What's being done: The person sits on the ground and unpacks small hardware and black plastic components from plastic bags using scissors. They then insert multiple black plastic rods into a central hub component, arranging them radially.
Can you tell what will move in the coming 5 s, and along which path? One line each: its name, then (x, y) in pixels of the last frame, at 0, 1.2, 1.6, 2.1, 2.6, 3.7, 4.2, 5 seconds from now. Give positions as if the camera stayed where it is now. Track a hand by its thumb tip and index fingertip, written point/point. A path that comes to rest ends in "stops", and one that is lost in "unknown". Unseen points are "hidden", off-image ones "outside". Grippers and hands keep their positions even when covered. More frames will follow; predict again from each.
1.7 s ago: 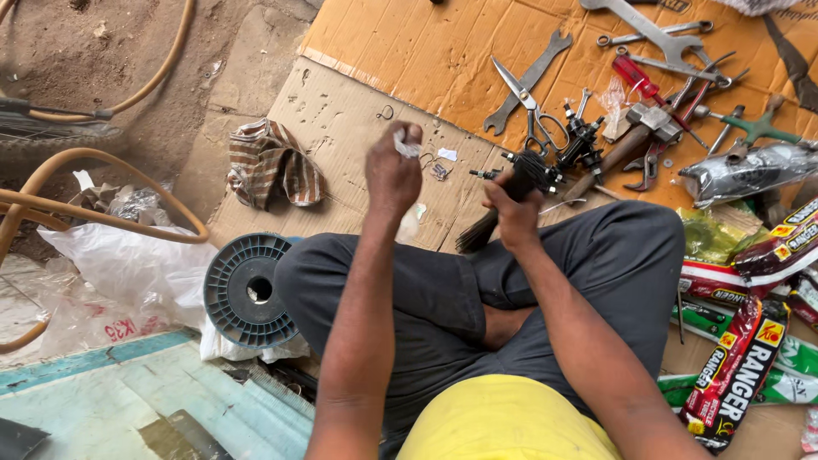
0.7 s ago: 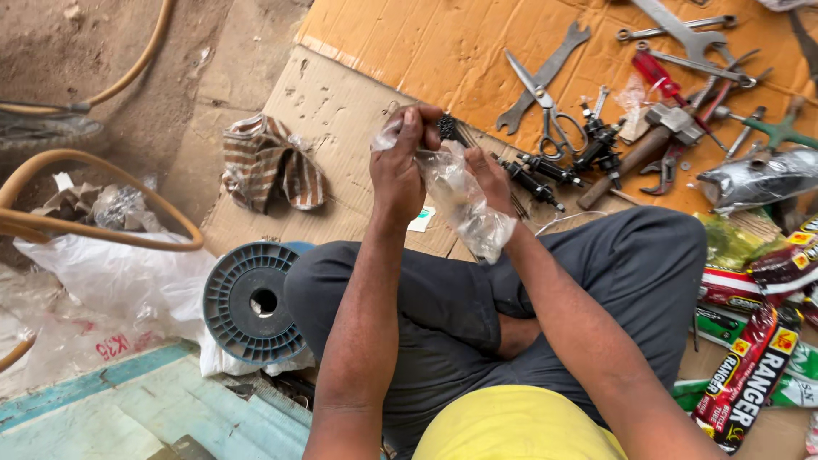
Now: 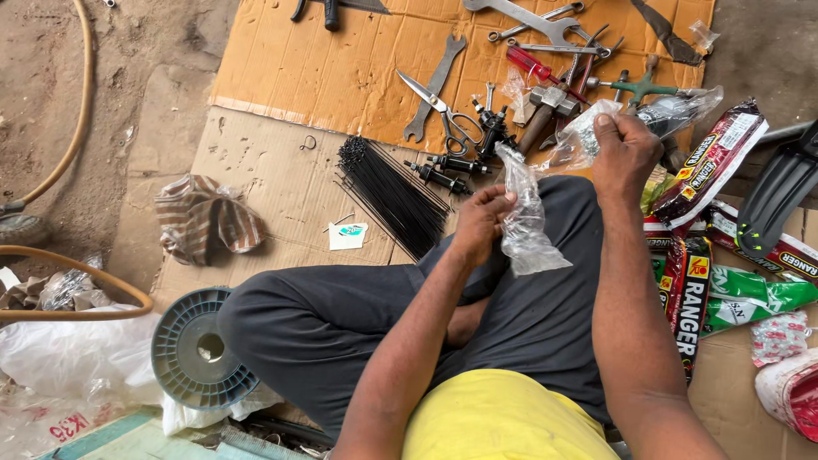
clear plastic bag: (530, 204) (156, 268) (37, 403) (14, 425) stops
black wheel hub: (437, 176) (437, 176) (437, 176) (425, 176) (367, 187) (339, 175) (344, 179) (361, 186)
small bunch of black spokes: hidden hidden hidden hidden hidden (395, 163) (435, 141) (438, 164)
small packet of silver spoke nipples: (593, 124) (539, 162) stops
left hand: (508, 195)/(507, 186) (177, 308)/(168, 310) (122, 375)/(79, 377) (312, 200)/(301, 193) (363, 172)/(375, 176) (343, 159)/(344, 161) (351, 160)/(349, 166) (368, 170)/(376, 166)
right hand: (604, 117)/(602, 120) (447, 187)/(443, 179) (457, 175)/(457, 164) (437, 190)/(438, 173) (406, 176)/(410, 176) (401, 179)/(408, 180) (427, 160)/(423, 161) (436, 178)/(429, 181)

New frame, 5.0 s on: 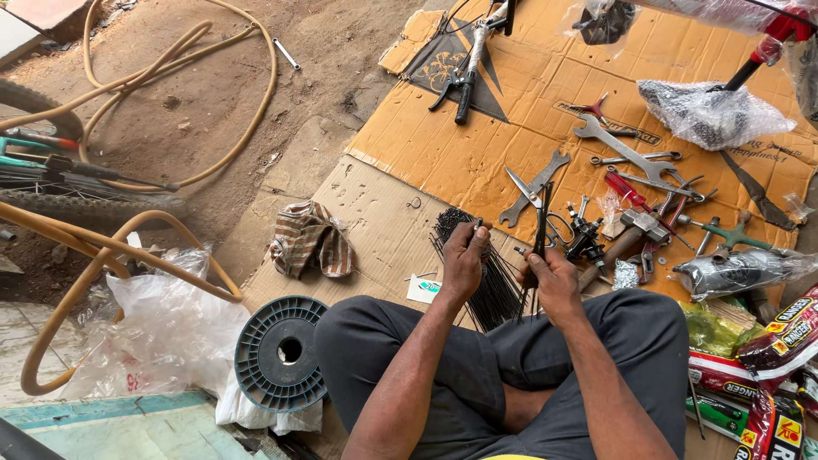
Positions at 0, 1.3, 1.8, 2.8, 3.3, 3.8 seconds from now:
black wheel hub: (477, 240) (489, 247) (472, 171) (473, 178) (476, 185) (468, 187)
small bunch of black spokes: (539, 243) (594, 289) (652, 217) (630, 223) (611, 223) (609, 215)
left hand: (485, 229)/(489, 228) (492, 225)/(496, 230) (486, 168)/(486, 159) (489, 176)/(496, 162) (494, 179)/(501, 166) (478, 171)/(485, 158)
right hand: (535, 255)/(526, 255) (571, 294)/(563, 285) (597, 207)/(587, 198) (560, 204)/(551, 196) (552, 208)/(541, 199) (555, 200)/(545, 191)

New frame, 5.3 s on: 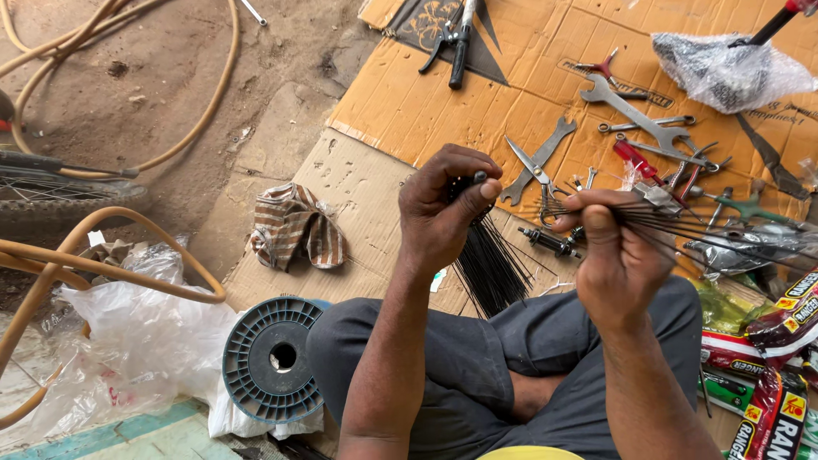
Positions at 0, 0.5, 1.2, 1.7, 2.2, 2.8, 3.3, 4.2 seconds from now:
small bunch of black spokes: (652, 224) (620, 242) (623, 234) (603, 217) (617, 225) (615, 226) (613, 212) (610, 208)
left hand: (494, 189)/(488, 178) (487, 187)/(481, 176) (487, 184)/(489, 171) (491, 189)/(495, 172) (481, 177)/(491, 161) (485, 179)/(495, 162) (485, 176)/(497, 157) (470, 167)/(484, 152)
right hand: (588, 211)/(574, 204) (572, 228)/(557, 215) (566, 224)/(550, 208) (525, 216)/(525, 207) (561, 215)/(547, 205) (557, 218)/(544, 207) (549, 200)/(540, 200) (564, 197)/(547, 196)

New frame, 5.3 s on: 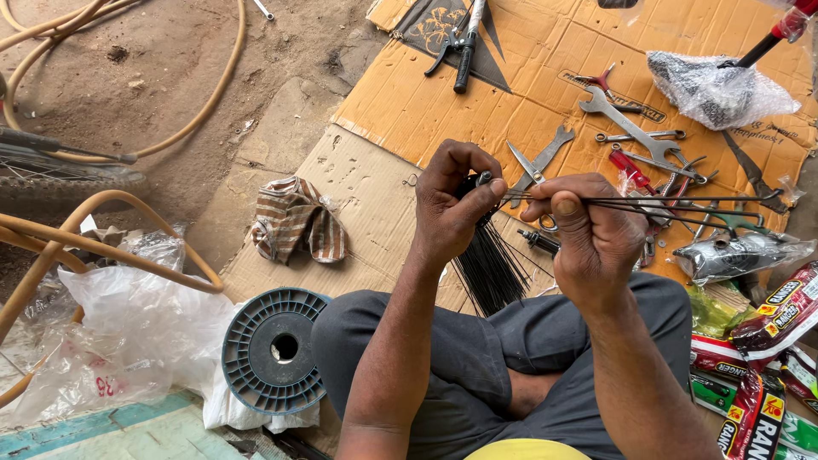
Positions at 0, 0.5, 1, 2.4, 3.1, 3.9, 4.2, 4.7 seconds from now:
black wheel hub: (478, 193) (478, 192) (475, 198) (482, 209) (479, 208) (471, 186) (467, 181) (462, 183)
small bunch of black spokes: (626, 204) (594, 202) (654, 205) (612, 114) (588, 106) (471, 241) (466, 236) (469, 231)
left hand: (502, 182)/(484, 169) (501, 182)/(488, 171) (489, 191)/(485, 178) (498, 202)/(494, 190) (492, 201)/(491, 190) (484, 173)/(487, 162) (465, 160)/(472, 147) (483, 173)/(472, 159)
right hand: (559, 196)/(543, 193) (518, 204)/(521, 200) (621, 202)/(591, 202) (573, 135)/(556, 131) (556, 126)/(538, 127) (483, 250)/(496, 229) (470, 253)/(486, 236) (477, 248)/(484, 253)

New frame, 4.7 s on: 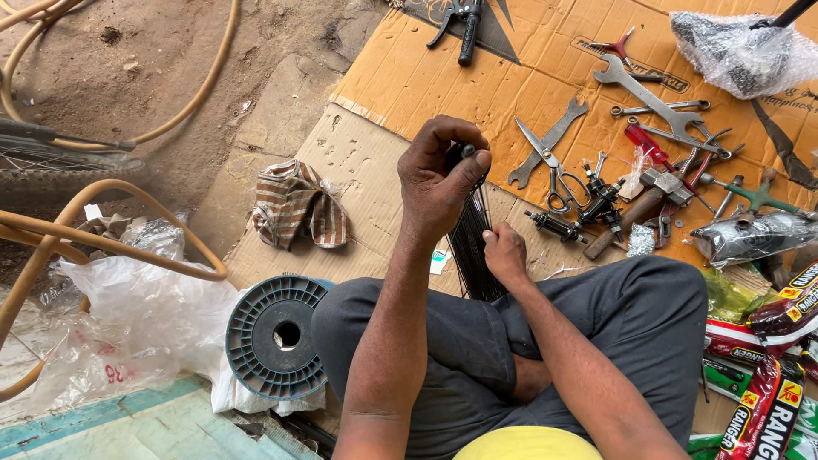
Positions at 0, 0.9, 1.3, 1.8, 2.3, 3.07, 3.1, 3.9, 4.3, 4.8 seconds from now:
black wheel hub: (465, 166) (470, 176) (474, 168) (477, 173) (474, 177) (477, 178) (477, 177) (483, 181) stops
small bunch of black spokes: (473, 217) (471, 229) (474, 227) (478, 231) (471, 241) stops
small bunch of black spokes: (487, 227) (542, 171) (583, 177) (573, 211) (627, 179) (674, 195) (674, 195) (636, 133) (671, 116) (642, 108)
left hand: (487, 155)/(476, 140) (505, 167)/(494, 147) (510, 165)/(496, 149) (512, 165)/(498, 151) (516, 170)/(503, 158) (515, 172)/(497, 159) (516, 172)/(497, 159) (517, 175)/(503, 160) stops
right hand: (487, 231)/(493, 236) (540, 204)/(533, 207) (564, 207)/(552, 202) (540, 227)/(535, 224) (585, 194)/(575, 194) (604, 178)/(583, 167) (603, 179)/(582, 166) (558, 147)/(553, 155) (588, 134)/(572, 141) (570, 126)/(558, 141)

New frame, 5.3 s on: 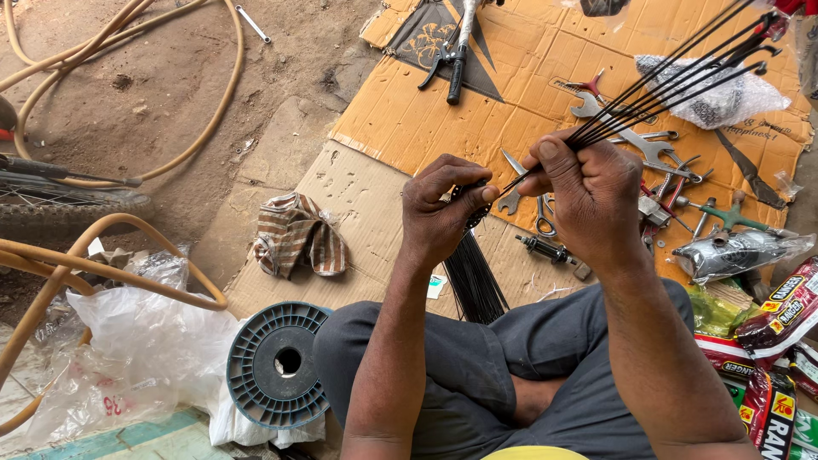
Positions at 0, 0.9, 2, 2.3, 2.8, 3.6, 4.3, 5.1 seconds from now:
small bunch of black spokes: (613, 118) (544, 173) (615, 136) (619, 125) (511, 154) (609, 127) (614, 123) (571, 121)
left hand: (497, 190)/(490, 175) (494, 187)/(491, 172) (485, 182)/(484, 167) (487, 182)/(486, 169) (487, 179)/(487, 164) (483, 173)/(484, 162) (488, 175)/(488, 164) (470, 170)/(469, 166)
right hand: (545, 142)/(532, 153) (509, 166)/(518, 174) (555, 154)/(541, 166) (545, 159)/(528, 165) (500, 166)/(520, 172) (550, 149)/(530, 155) (556, 144)/(541, 156) (543, 167)/(540, 159)

